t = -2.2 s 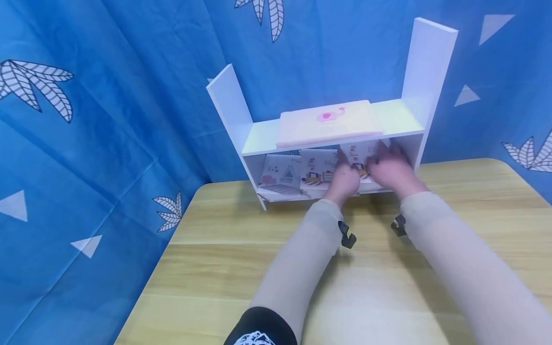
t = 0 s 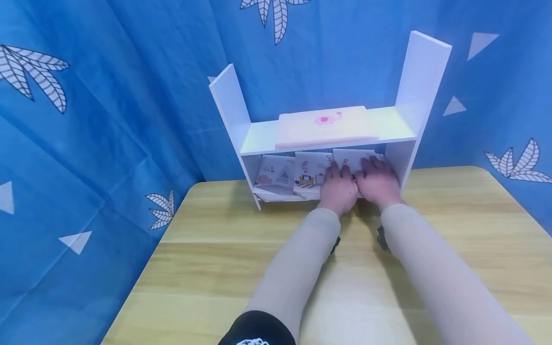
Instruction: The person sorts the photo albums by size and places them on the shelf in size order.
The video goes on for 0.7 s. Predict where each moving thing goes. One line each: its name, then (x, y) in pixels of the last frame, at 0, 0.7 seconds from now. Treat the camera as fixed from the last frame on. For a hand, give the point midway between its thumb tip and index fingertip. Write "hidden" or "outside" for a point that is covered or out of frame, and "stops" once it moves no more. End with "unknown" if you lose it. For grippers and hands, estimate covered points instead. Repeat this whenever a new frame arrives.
right hand: (357, 166) (364, 188)

